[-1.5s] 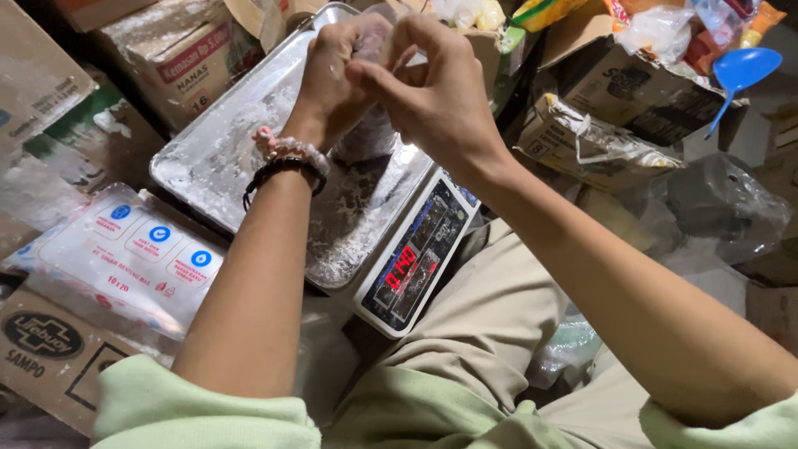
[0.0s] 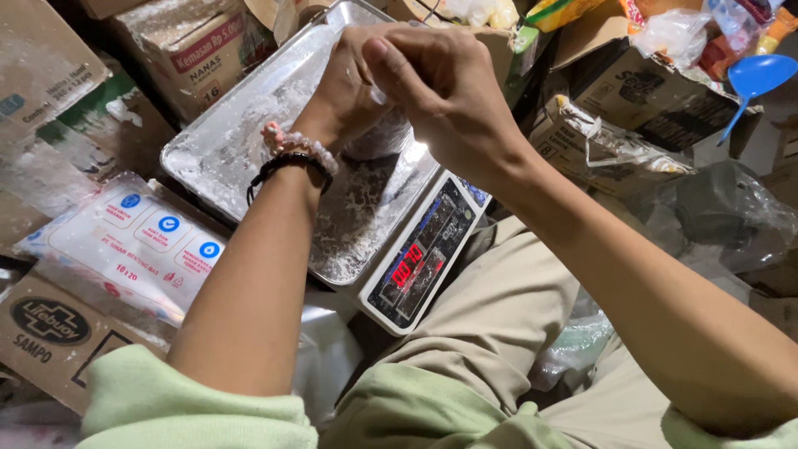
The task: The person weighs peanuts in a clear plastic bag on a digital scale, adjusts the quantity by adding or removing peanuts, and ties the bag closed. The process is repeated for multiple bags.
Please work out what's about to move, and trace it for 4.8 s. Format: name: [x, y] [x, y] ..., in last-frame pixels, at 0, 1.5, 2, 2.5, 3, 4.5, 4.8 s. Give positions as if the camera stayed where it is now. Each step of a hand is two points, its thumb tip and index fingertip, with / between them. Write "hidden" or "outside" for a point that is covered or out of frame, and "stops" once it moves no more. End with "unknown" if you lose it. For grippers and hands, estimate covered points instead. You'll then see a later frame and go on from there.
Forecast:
clear plastic bag of peanuts: [380, 122] [387, 110] [384, 115] [384, 110] [393, 113] stops
left hand: [422, 60]/[414, 69] [428, 74]/[417, 64] [426, 79]/[413, 72] [431, 76]/[413, 69] [436, 79]/[426, 51] [427, 67]/[424, 76] [431, 50]/[408, 75]
right hand: [375, 51]/[387, 97] [402, 60]/[405, 44] [391, 66]/[423, 90] [435, 34]/[438, 60] [416, 47]/[419, 32] outside/[467, 55] [405, 61]/[442, 42]

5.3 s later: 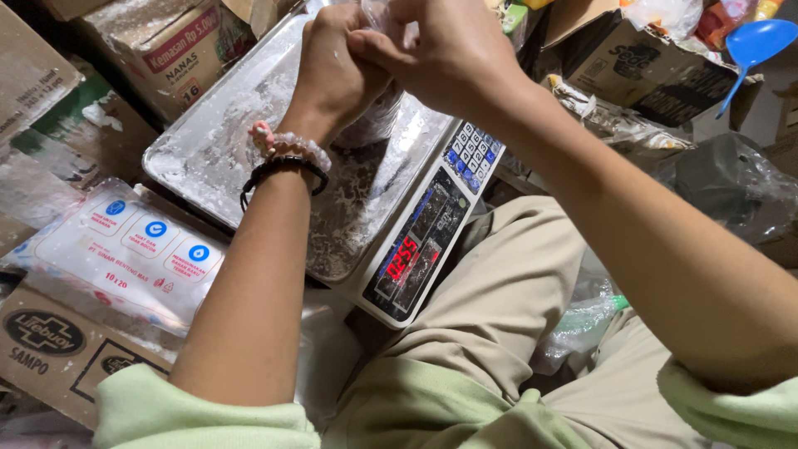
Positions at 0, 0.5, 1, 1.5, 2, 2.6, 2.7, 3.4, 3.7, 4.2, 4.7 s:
clear plastic bag of peanuts: [377, 105] [367, 115] [374, 121] [382, 106] [377, 110] [376, 107] [376, 109] [371, 116] [379, 114] [385, 106] [380, 120]
left hand: [388, 38]/[393, 44] [403, 46]/[392, 62] [420, 35]/[397, 44] [387, 26]/[404, 39] [401, 30]/[405, 45] [391, 22]/[400, 24] [384, 27]/[399, 26] [398, 42]/[401, 38] [410, 15]/[400, 40] [395, 37]/[402, 23] [411, 34]/[398, 48]
right hand: [362, 41]/[396, 49] [354, 34]/[388, 74] [385, 44]/[398, 93] [434, 32]/[449, 28] [393, 20]/[407, 61] [424, 56]/[434, 105] [446, 34]/[435, 87] [366, 37]/[392, 76] [388, 52]/[418, 107] [388, 99]/[431, 15] [391, 31]/[379, 19]

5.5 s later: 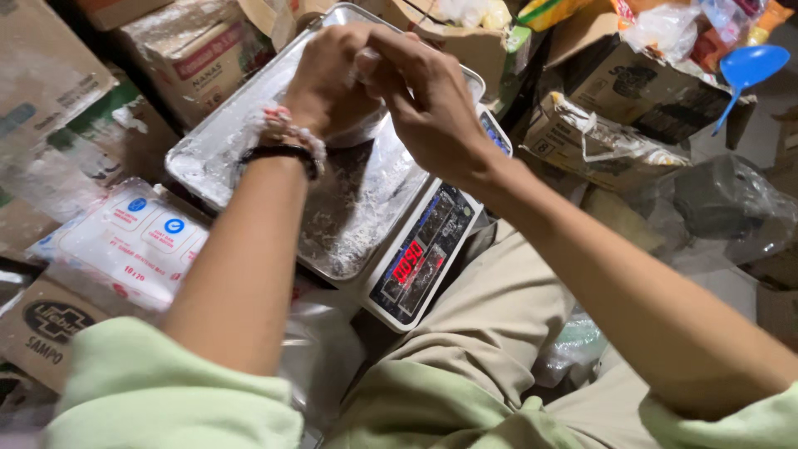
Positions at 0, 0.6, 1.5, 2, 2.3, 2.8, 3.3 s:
clear plastic bag of peanuts: [364, 122] [370, 123] [377, 125] [375, 125] [381, 130] stops
left hand: [388, 67]/[384, 66] [406, 52]/[385, 86] [413, 67]/[408, 86] [373, 77]/[398, 82] [404, 68]/[424, 82] [392, 69]/[410, 69] [403, 59]/[398, 78]
right hand: [367, 65]/[356, 64] [365, 87]/[352, 120] outside/[441, 28] outside/[400, 10] outside/[436, 19] [421, 64]/[405, 26] [419, 92]/[421, 77]

